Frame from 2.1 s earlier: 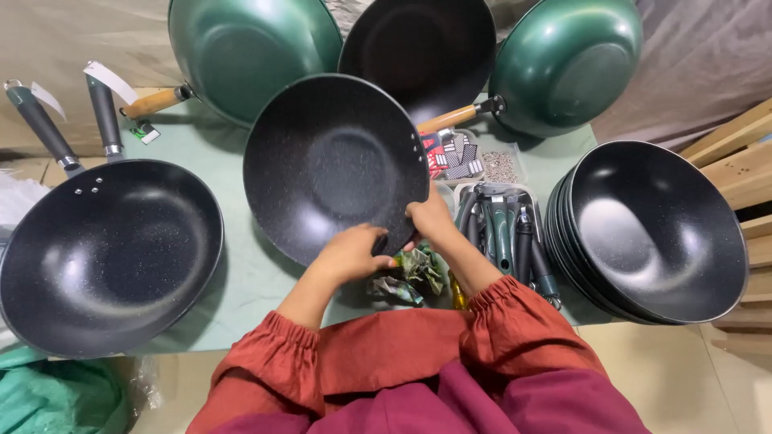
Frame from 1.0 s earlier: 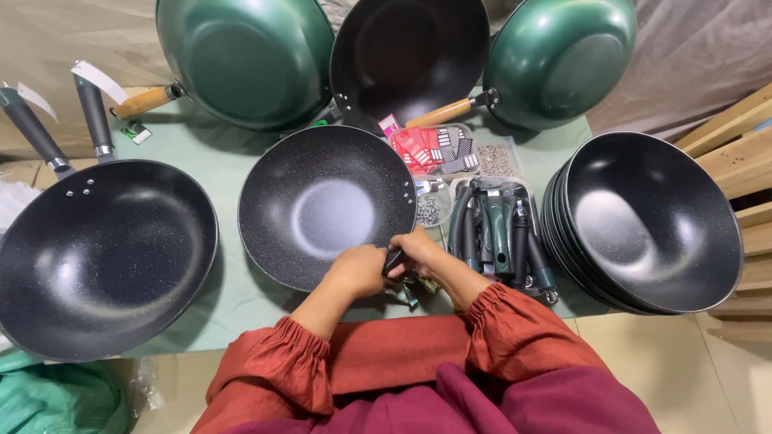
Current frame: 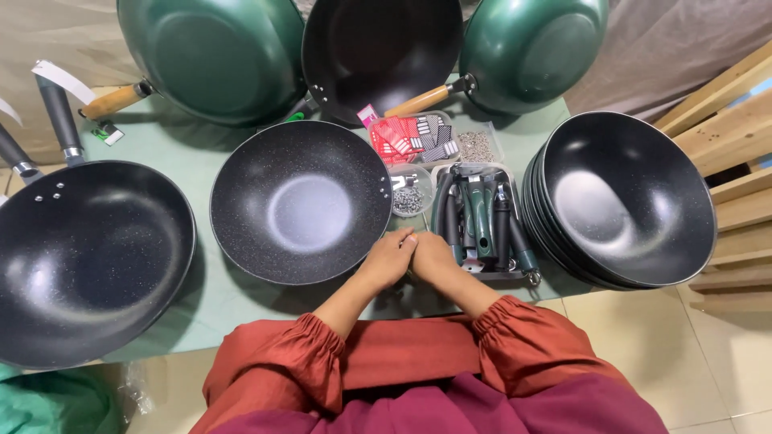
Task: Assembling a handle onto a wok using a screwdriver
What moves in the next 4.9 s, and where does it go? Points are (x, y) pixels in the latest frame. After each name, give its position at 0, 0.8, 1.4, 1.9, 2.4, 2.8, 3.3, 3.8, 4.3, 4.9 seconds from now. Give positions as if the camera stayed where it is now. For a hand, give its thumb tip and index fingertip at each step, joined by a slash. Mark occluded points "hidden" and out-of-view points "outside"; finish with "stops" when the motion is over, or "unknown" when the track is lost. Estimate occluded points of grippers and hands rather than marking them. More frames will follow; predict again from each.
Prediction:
yellow-handled screwdriver: (402, 248) (402, 248) (413, 274) (385, 207) (339, 159) (333, 170) (344, 175) stops
left hand: (415, 234)/(413, 231) (409, 234)/(398, 229) (399, 224)/(405, 245) (410, 214)/(423, 210) (340, 193)/(344, 189) (338, 210)/(338, 198) (336, 214)/(340, 204) (338, 214)/(342, 202) (340, 213)/(343, 200) (332, 208)/(330, 199)
right hand: (408, 244)/(408, 251) (406, 243)/(404, 248) (408, 246)/(410, 254) (415, 203)/(410, 202) (404, 172)/(405, 156) (402, 181)/(400, 171) (407, 185)/(400, 176) (409, 186)/(403, 177) (409, 183)/(406, 172) (405, 182)/(409, 170)

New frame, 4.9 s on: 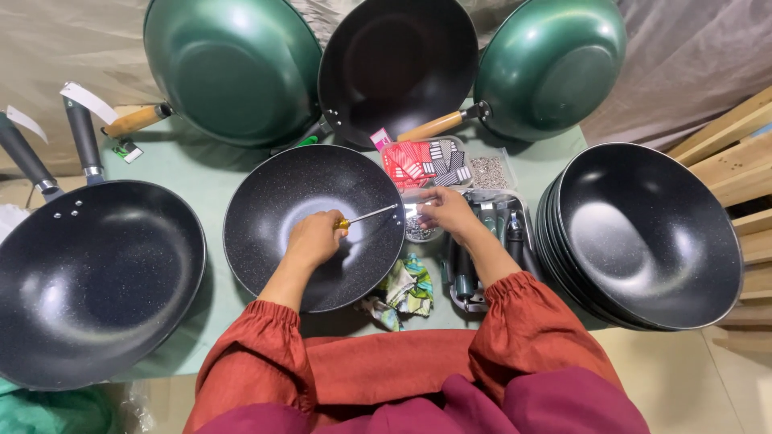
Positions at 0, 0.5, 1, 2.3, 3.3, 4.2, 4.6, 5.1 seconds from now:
right hand: (416, 209)/(421, 197) (418, 209)/(420, 199) (408, 204)/(408, 196) (400, 209)/(403, 198) stops

